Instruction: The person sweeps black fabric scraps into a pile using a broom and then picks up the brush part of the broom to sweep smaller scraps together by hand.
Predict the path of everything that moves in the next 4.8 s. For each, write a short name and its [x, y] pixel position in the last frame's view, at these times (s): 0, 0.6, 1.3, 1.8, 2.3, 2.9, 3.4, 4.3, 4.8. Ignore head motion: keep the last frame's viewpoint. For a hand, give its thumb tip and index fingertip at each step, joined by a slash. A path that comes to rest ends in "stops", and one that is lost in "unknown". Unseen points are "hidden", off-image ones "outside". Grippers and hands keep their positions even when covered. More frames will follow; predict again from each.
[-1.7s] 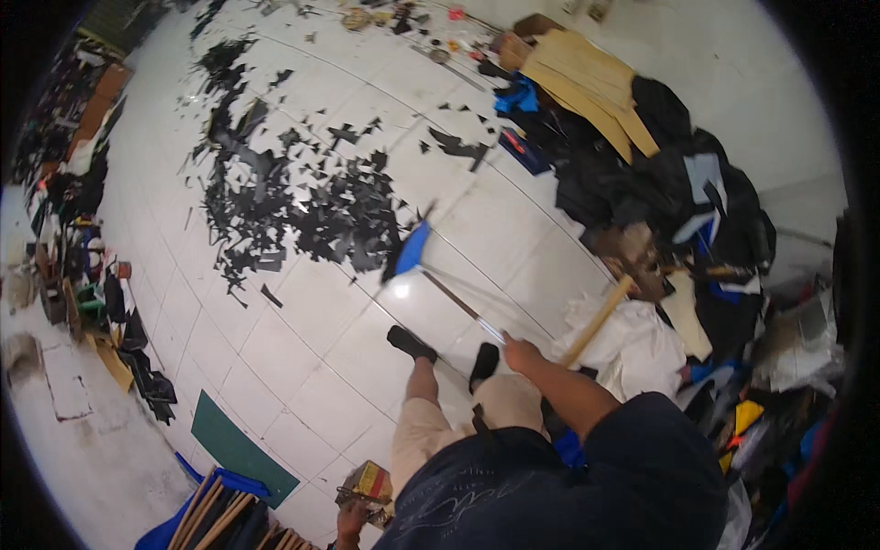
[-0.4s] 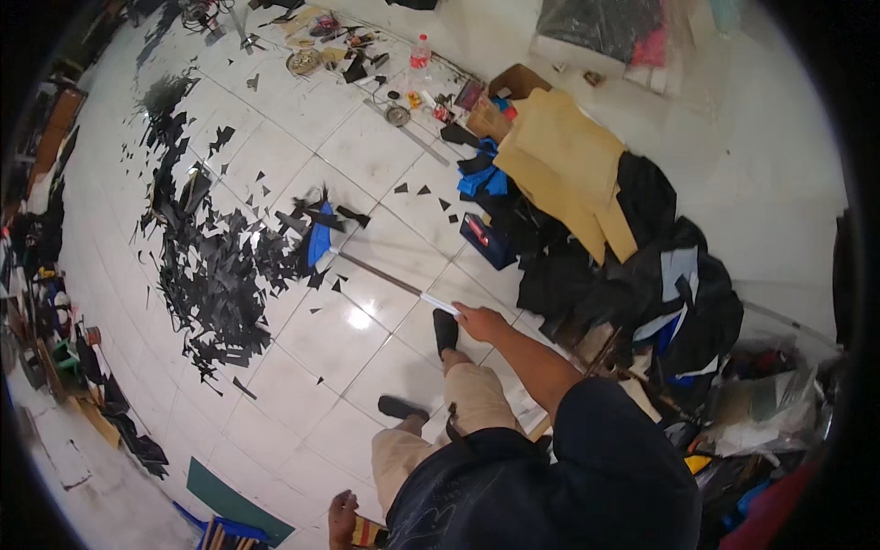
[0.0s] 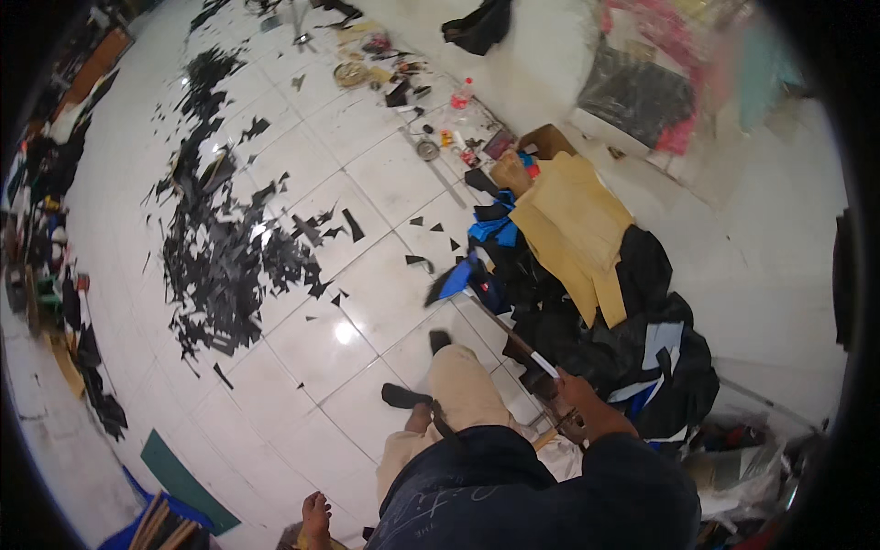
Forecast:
blue broom head with black bristles: [455, 279] [258, 195] [372, 305] [186, 249] [256, 256] [169, 161] [155, 253] [188, 362] [204, 486]
brown and white broom handle: [529, 351] [337, 229] [464, 340] [231, 261] [332, 292] [207, 178] [217, 246] [212, 329] [215, 458]
pile of black fabric scraps: [220, 254] [219, 237] [203, 266] [173, 285] [160, 267] [153, 243] [150, 284] [178, 285] [177, 268]
left hand: [322, 498]/[321, 496] [390, 482]/[387, 481] [418, 529]/[424, 529] [351, 529]/[357, 527] [344, 512]/[349, 511] [282, 458]/[293, 457] [336, 478]/[345, 475] [403, 490]/[410, 482] [379, 536]/[380, 534]
right hand: [556, 380]/[556, 368] [378, 243]/[376, 234] [513, 355]/[508, 339] [254, 268]/[259, 265] [369, 313]/[372, 300] [226, 182]/[232, 178] [247, 255]/[251, 244] [225, 320]/[220, 313] [215, 449]/[218, 442]

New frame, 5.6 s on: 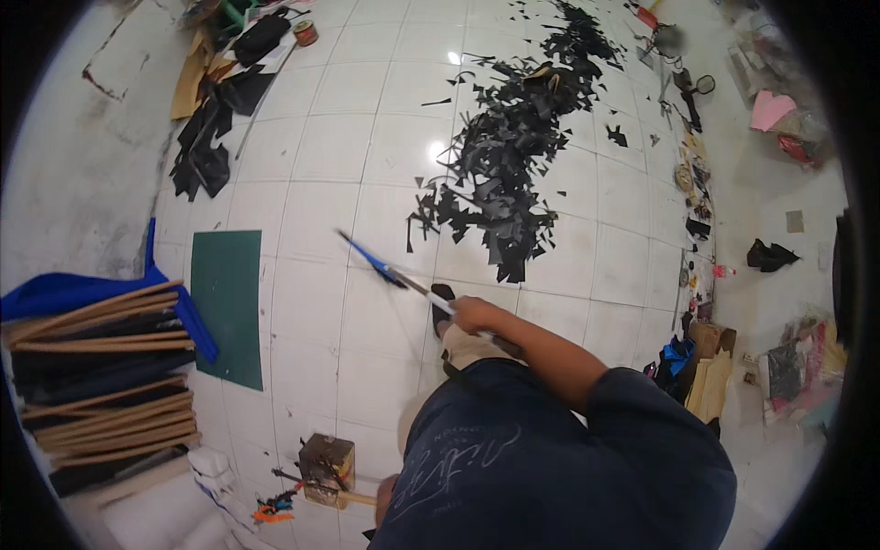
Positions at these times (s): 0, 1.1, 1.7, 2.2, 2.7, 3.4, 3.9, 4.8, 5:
blue broom head with black bristles: [374, 263] [472, 279] [510, 177] [535, 100] [521, 307] [594, 100] [546, 66] [448, 62] [360, 141]
brown and white broom handle: [429, 294] [454, 367] [547, 144] [551, 177] [508, 393] [608, 142] [589, 134] [494, 111] [451, 155]
pile of black fabric scraps: [509, 151] [509, 151] [546, 97] [548, 84] [548, 84] [580, 72] [572, 36] [523, 45] [535, 62]
left hand: [398, 479]/[398, 479] [232, 262]/[234, 263] [289, 367]/[288, 375] [317, 298]/[314, 299] [308, 321]/[305, 321] [391, 280]/[383, 288] [441, 256]/[433, 265] [306, 341]/[310, 345] [362, 376]/[365, 379]
right hand: [468, 320]/[466, 314] [431, 421]/[445, 406] [547, 163]/[549, 162] [553, 226]/[560, 219] [490, 443]/[503, 432] [610, 168]/[612, 162] [612, 175]/[611, 167] [507, 136]/[507, 123] [503, 166]/[497, 160]

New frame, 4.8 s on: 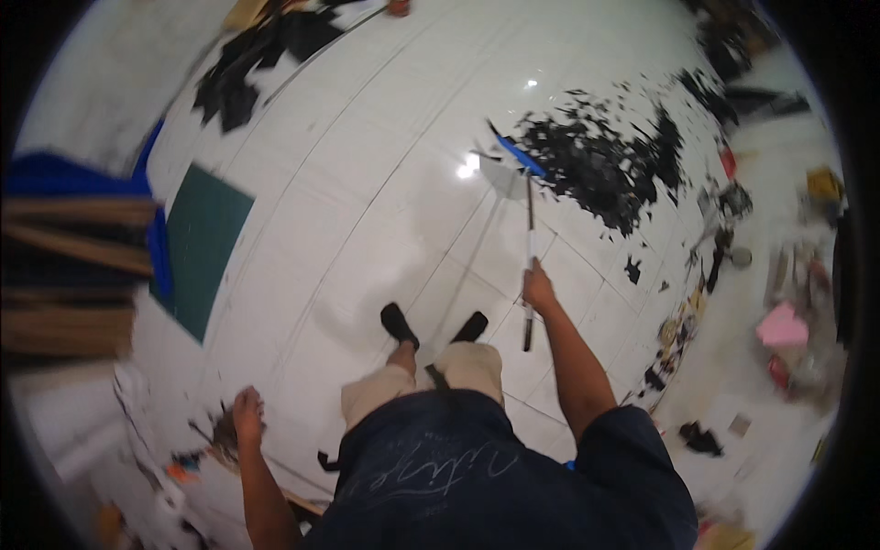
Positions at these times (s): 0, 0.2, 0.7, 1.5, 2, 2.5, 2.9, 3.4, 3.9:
blue broom head with black bristles: [518, 154] [392, 209] [317, 298] [477, 145] [498, 142] [614, 108] [625, 99] [618, 164] hidden
brown and white broom handle: [531, 236] [459, 290] [385, 313] [480, 231] [469, 206] [611, 130] [607, 154] [547, 249] [663, 185]
pile of black fabric scraps: [602, 165] [600, 165] [600, 165] [600, 165] [600, 165] [626, 160] [630, 163] [630, 163] [655, 143]
left hand: [253, 390]/[256, 389] [293, 424]/[295, 423] [290, 437]/[292, 434] [250, 372]/[253, 373] [202, 113]/[202, 119] [297, 179]/[293, 193] [358, 80]/[352, 88] [366, 123]/[357, 128] [488, 152]/[473, 160]
right hand: [527, 273]/[535, 255] [499, 343]/[499, 321] [406, 304]/[412, 311] [474, 283]/[489, 277] [446, 231]/[457, 231] [607, 140]/[610, 146] [595, 176]/[603, 181] [524, 272]/[534, 276] [651, 190]/[652, 193]

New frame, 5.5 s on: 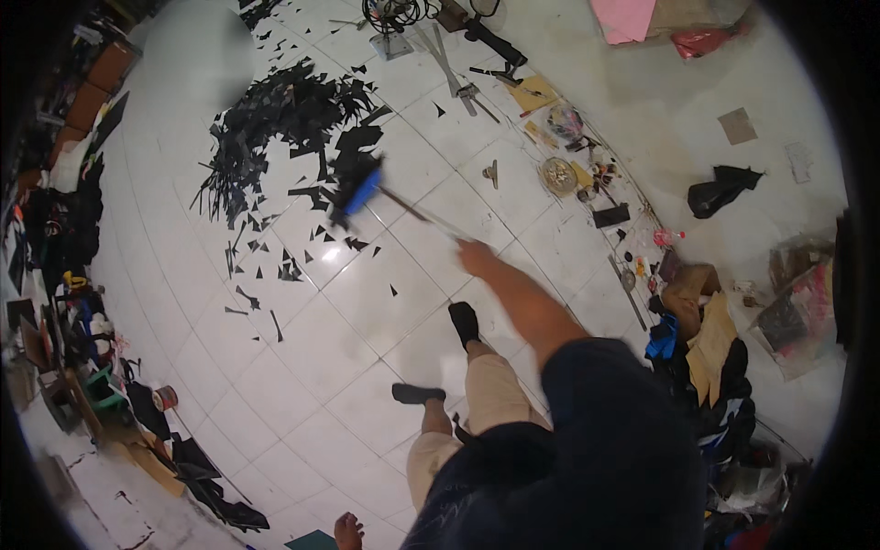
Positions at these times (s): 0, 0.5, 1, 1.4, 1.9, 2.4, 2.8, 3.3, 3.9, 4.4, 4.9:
blue broom head with black bristles: [363, 191] [403, 212] [530, 360] [388, 242] [276, 184] [276, 184] [276, 184] [276, 184] [271, 181] [286, 182] [224, 162]
brown and white broom handle: [430, 223] [499, 299] [584, 421] [493, 301] [635, 322] [561, 254] [478, 244] [340, 171] [372, 167] [382, 157] [342, 151]
pile of black fabric scraps: [282, 131] [293, 145] [293, 145] [350, 172] [276, 128] stops
left hand: [349, 517]/[348, 515] [380, 494]/[377, 489] [418, 537]/[418, 537] [374, 533]/[366, 527] [498, 471]/[487, 471] [500, 461]/[494, 462] [338, 353]/[342, 351] [243, 174]/[251, 173] [275, 183]/[265, 187] [283, 184]/[277, 189] [225, 173]/[219, 175]
right hand: [457, 260]/[457, 250] [536, 351]/[536, 333] [602, 455]/[606, 440] [525, 342]/[523, 324] [658, 361]/[659, 346] [624, 299]/[625, 286] [571, 273]/[572, 257] [443, 181]/[444, 170] [394, 150]/[397, 145] [396, 147]/[402, 143] [374, 137]/[384, 133]

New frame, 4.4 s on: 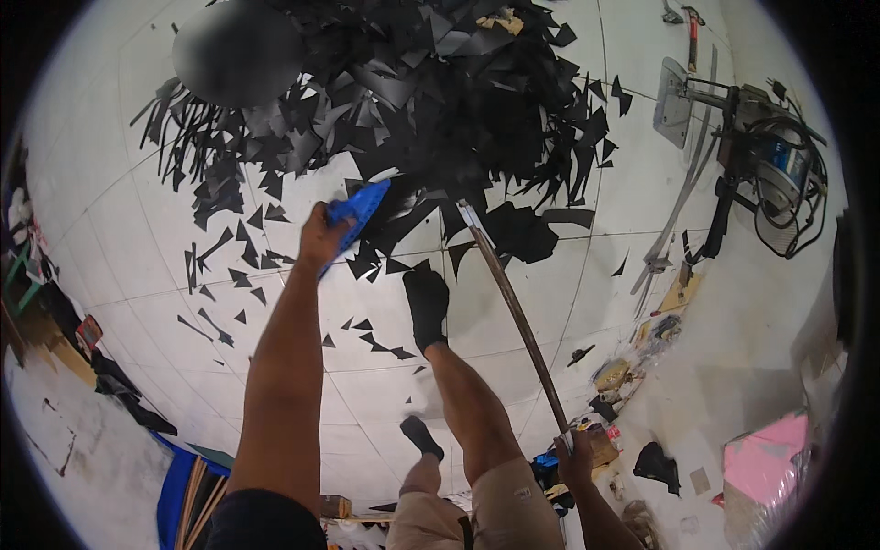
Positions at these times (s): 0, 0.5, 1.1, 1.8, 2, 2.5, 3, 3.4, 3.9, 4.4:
blue broom head with black bristles: [357, 213] [241, 376] outside hidden hidden hidden hidden hidden hidden hidden
brown and white broom handle: [536, 357] [516, 452] outside outside outside outside outside outside outside outside
left hand: [351, 224]/[332, 217] [253, 420]/[236, 421] outside unknown
right hand: [561, 444]/[568, 443] [550, 526]/[561, 515] outside outside outside outside outside outside outside outside

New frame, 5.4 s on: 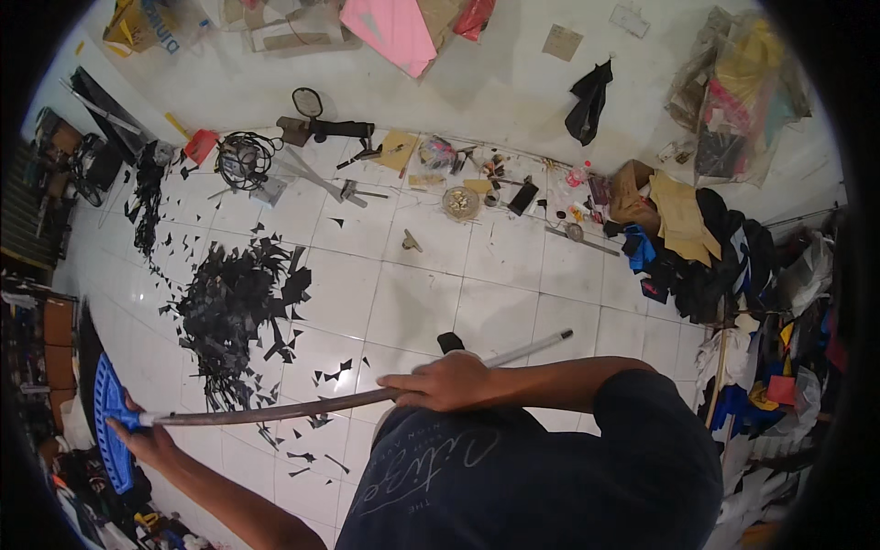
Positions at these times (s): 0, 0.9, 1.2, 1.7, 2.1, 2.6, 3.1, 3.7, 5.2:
blue broom head with black bristles: [110, 419] [147, 419] [148, 424] [153, 421] [150, 423] [142, 424] [127, 410] [142, 407] [237, 397]
brown and white broom handle: [351, 401] [349, 383] [346, 386] [343, 393] [344, 401] [321, 395] [308, 405] [322, 393] [428, 386]
left hand: [109, 418]/[116, 396] [153, 408]/[157, 392] [154, 409]/[157, 394] [162, 410]/[164, 392] [157, 414]/[161, 391] [154, 427]/[156, 402] [140, 420]/[144, 401] [155, 407]/[161, 380] [250, 389]/[263, 380]
right hand: [406, 408]/[390, 386] [413, 383]/[403, 363] [420, 380]/[406, 356] [418, 391]/[405, 368] [420, 395]/[417, 384] [394, 390]/[378, 371] [411, 396]/[395, 374] [391, 398]/[383, 377] [462, 398]/[455, 380]

